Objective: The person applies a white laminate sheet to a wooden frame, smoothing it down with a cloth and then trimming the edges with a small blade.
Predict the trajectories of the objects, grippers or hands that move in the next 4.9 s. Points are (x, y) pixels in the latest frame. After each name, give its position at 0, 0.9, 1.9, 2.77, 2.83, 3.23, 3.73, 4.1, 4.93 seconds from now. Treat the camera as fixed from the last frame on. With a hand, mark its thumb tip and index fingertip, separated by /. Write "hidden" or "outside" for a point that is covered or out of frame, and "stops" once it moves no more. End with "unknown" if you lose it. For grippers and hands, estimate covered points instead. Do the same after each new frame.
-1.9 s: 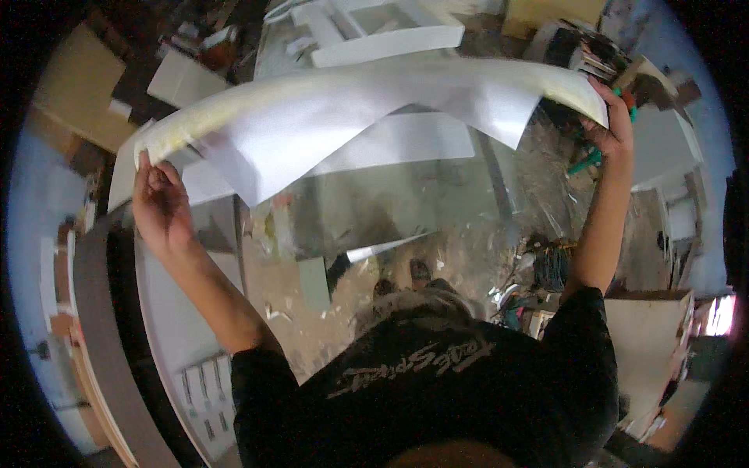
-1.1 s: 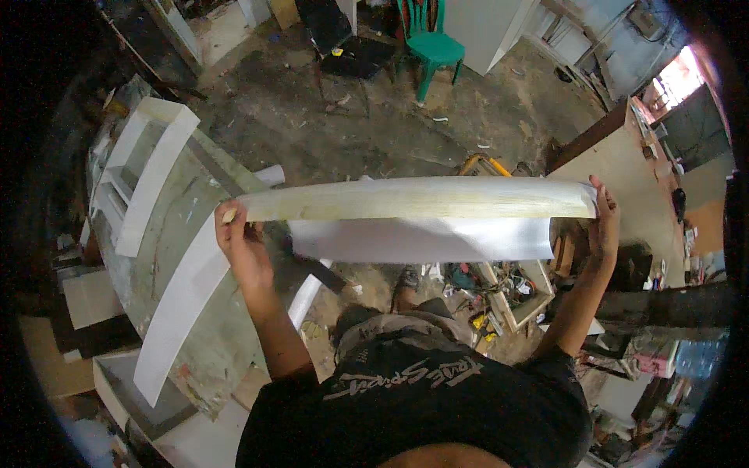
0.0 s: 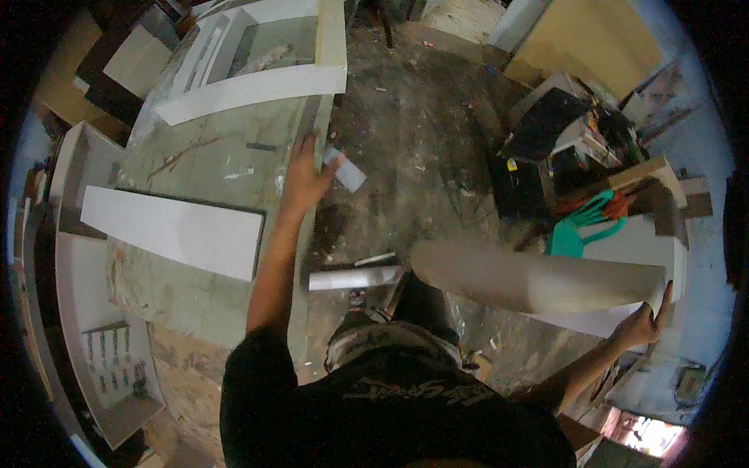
white laminate sheet: (544, 281) (508, 37) outside (403, 4) (401, 4) (381, 4) (384, 26) (368, 28) (353, 15)
left hand: (342, 157)/(318, 128) (361, 55)/(331, 41) (400, 47)/(378, 36) (405, 69)/(396, 92) (403, 73)/(398, 103) (385, 81)/(385, 97) (356, 85)/(352, 94) (327, 83)/(326, 93) (333, 83)/(333, 93)
right hand: (652, 306)/(670, 285) (549, 13)/(553, 5) outside outside outside outside outside outside outside

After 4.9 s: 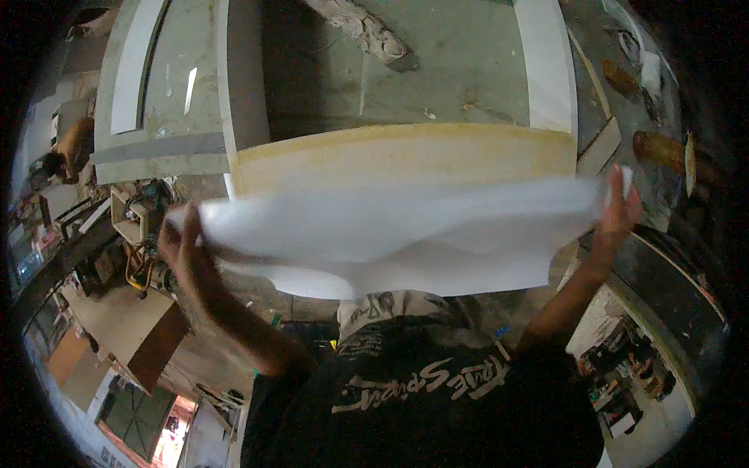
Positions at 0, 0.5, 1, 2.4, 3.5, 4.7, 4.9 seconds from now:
white laminate sheet: (415, 234) (401, 213) (396, 204) (372, 221) (391, 214) (493, 157) (481, 162)
left hand: (191, 208)/(191, 206) (204, 179)/(202, 180) (222, 163)/(220, 166) (227, 164)/(225, 173) (214, 180)/(213, 183) (351, 154)/(330, 135) (371, 148)/(363, 132)
right hand: (616, 174)/(613, 171) (605, 150)/(604, 159) (600, 150)/(602, 156) (617, 168)/(623, 168) (614, 187)/(621, 180) (583, 148)/(585, 151) (584, 151)/(588, 154)

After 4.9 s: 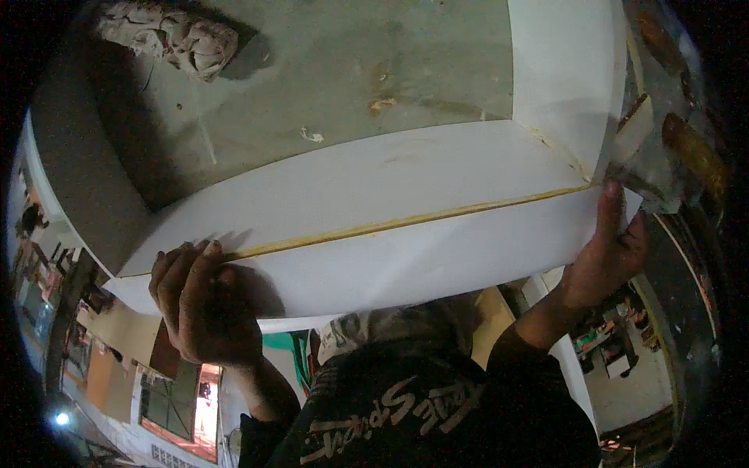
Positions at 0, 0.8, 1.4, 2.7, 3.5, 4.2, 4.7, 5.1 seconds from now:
white laminate sheet: (392, 269) (402, 268) (420, 240) (344, 228) (358, 204) (341, 201) (327, 213) (313, 239)
left hand: (219, 265)/(204, 241) (232, 257)/(227, 237) (448, 216)/(457, 186) (526, 228)/(532, 192) (221, 237)/(222, 227) (192, 229)/(172, 183) (155, 233)/(134, 208) (101, 277)/(78, 276)
right hand: (610, 185)/(613, 180) (609, 185)/(615, 182) (599, 173)/(598, 181) (608, 167)/(609, 165) (605, 154)/(614, 156) (476, 195)/(543, 139) (193, 171)/(200, 82) (108, 199)/(85, 188)

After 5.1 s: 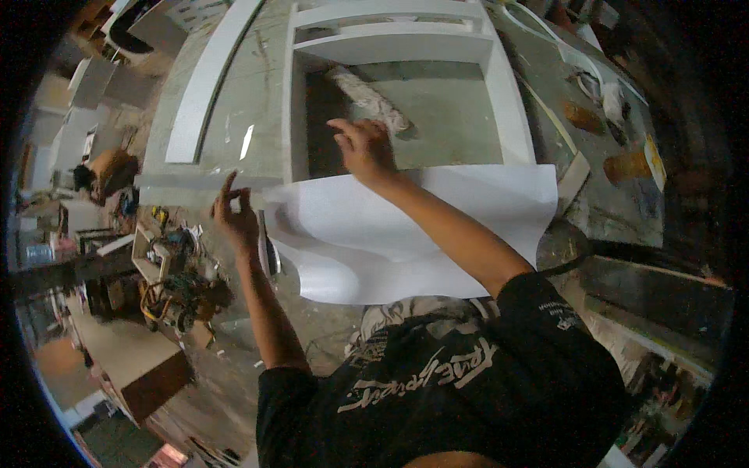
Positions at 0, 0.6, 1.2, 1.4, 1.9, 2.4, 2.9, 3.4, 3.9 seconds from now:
cloth-wrapped stick: (369, 98) (369, 98) (369, 98) (369, 98) (369, 98) (367, 88) (330, 188) (445, 161) (545, 154)
left hand: (241, 196)/(235, 173) (226, 327)/(214, 248) (405, 420)/(388, 333) (418, 436)/(433, 349) (321, 327)/(297, 306) (194, 231)/(195, 214) (294, 194)/(287, 176) (295, 192)/(293, 180) (283, 194)/(284, 180)
right hand: (338, 139)/(335, 125) (314, 338)/(278, 294) (439, 380)/(419, 300) (486, 384)/(472, 309) (452, 215)/(467, 187) (369, 107)/(389, 83) (323, 206)/(343, 193) (439, 172)/(466, 156) (537, 162)/(556, 154)

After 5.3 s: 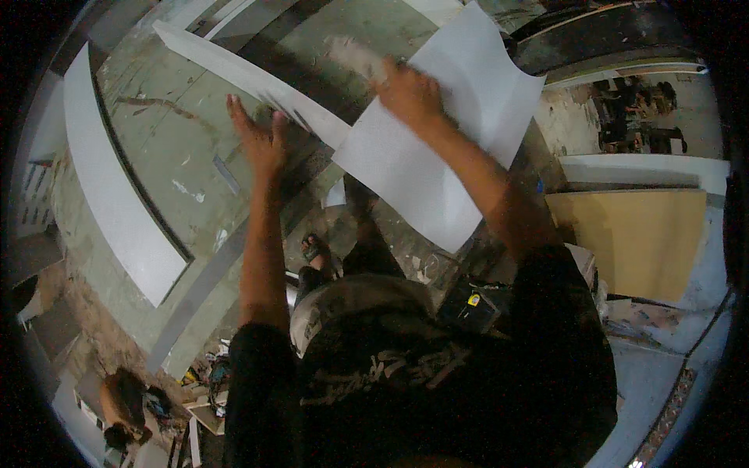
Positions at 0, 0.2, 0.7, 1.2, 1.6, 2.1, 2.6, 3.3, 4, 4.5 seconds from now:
cloth-wrapped stick: (377, 70) (363, 103) (431, 33) (466, 0) (399, 75) (360, 129) (435, 31) (399, 77) (455, 6) (365, 123)
left hand: (268, 111)/(243, 98) (294, 99)/(273, 68) (286, 113)/(271, 79) (281, 129)/(260, 95) (285, 104)/(269, 74) (284, 99)/(269, 72) (287, 112)/(270, 79) (291, 114)/(272, 81) (286, 140)/(267, 100) (292, 105)/(272, 72)
right hand: (371, 89)/(386, 70) (365, 113)/(375, 92) (425, 46)/(437, 31) (465, 11)/(475, 6) (389, 86)/(400, 67) (376, 160)/(378, 137) (426, 42)/(437, 31) (404, 92)/(410, 72) (455, 20)/(470, 12) (381, 140)/(383, 113)

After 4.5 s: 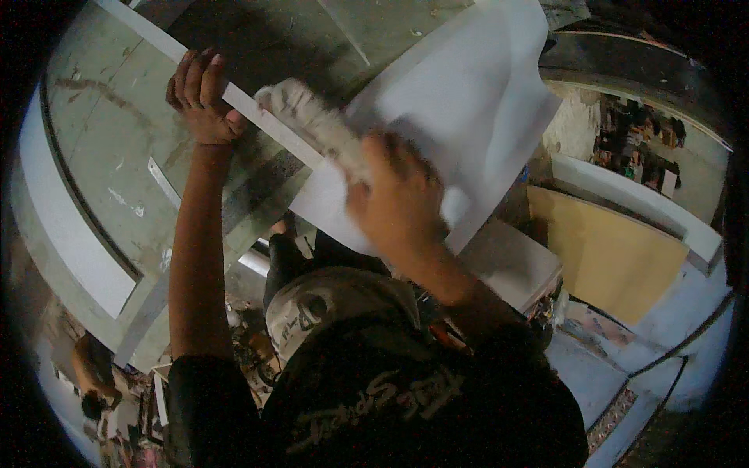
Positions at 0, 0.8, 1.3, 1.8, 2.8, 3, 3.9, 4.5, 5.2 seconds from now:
cloth-wrapped stick: (345, 150) (467, 24) (336, 97) (463, 5) (333, 154) (393, 84) (394, 166) (438, 113) (488, 65)
left hand: (240, 109)/(217, 52) (242, 121)/(219, 64) (239, 112)/(223, 54) (243, 109)/(216, 66) (236, 106)/(220, 52) (239, 98)/(224, 45) (321, 141)/(305, 78) (341, 130)/(326, 90) (348, 135)/(336, 82)
right hand: (364, 171)/(374, 136) (457, 43)/(477, 32) (342, 125)/(361, 101) (460, 23)/outside (348, 166)/(363, 131) (370, 132)/(392, 103) (382, 174)/(410, 155) (422, 113)/(453, 105) (468, 64)/(490, 59)

